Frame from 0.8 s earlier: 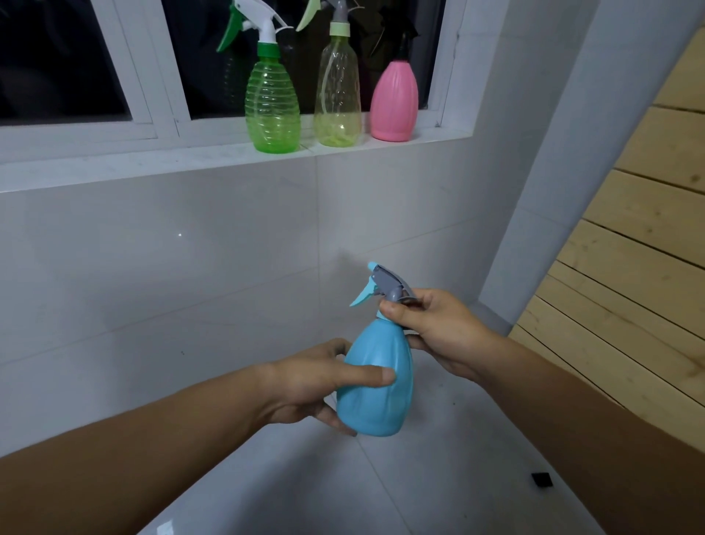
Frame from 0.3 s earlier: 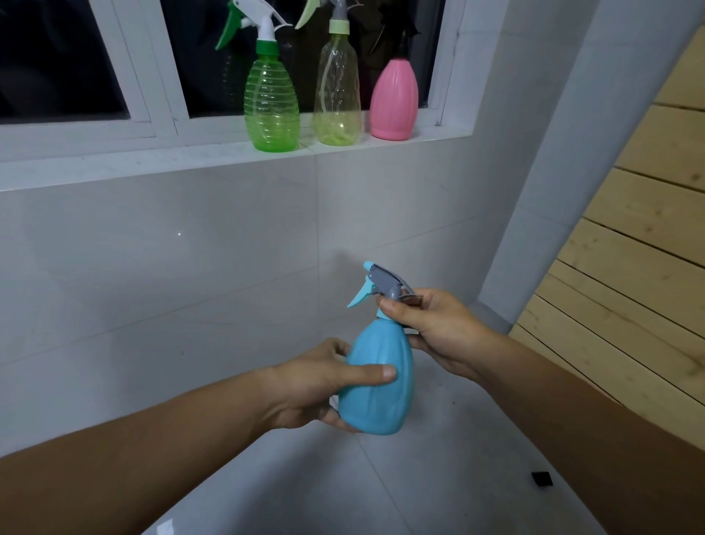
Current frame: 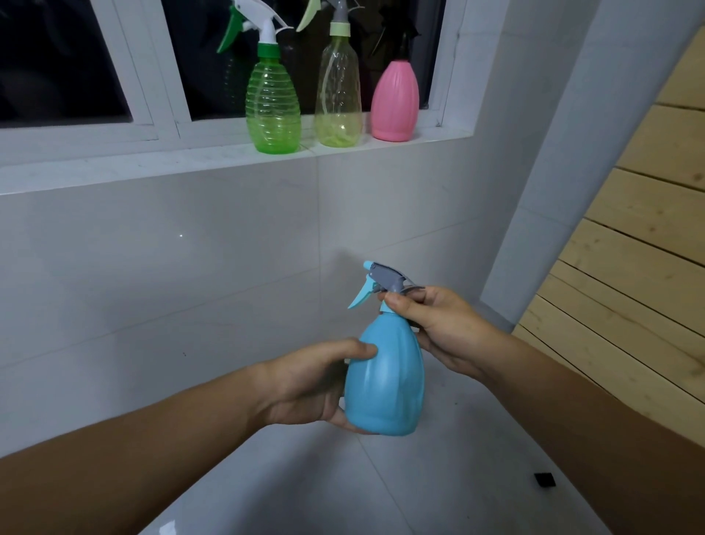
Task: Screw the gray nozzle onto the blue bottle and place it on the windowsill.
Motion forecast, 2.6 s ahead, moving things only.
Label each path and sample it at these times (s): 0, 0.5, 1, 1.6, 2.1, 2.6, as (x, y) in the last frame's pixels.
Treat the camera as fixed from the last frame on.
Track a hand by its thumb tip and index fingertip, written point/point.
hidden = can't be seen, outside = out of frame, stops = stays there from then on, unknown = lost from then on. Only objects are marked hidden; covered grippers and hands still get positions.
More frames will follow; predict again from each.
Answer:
blue spray bottle: (384, 374) (377, 375) (365, 357) (266, 175) (179, 99) (171, 108)
gray spray nozzle with blue trigger: (384, 281) (380, 277) (374, 264) (229, 47) outside outside
left hand: (383, 357)/(397, 366) (386, 348)/(392, 363) (383, 332)/(364, 333) (262, 159)/(250, 162) (185, 84)/(150, 83) (175, 92)/(142, 95)
right hand: (385, 297)/(377, 301) (384, 297)/(373, 300) (376, 285)/(368, 287) (277, 161)/(281, 123) (200, 95)/(210, 69) (188, 104)/(200, 87)

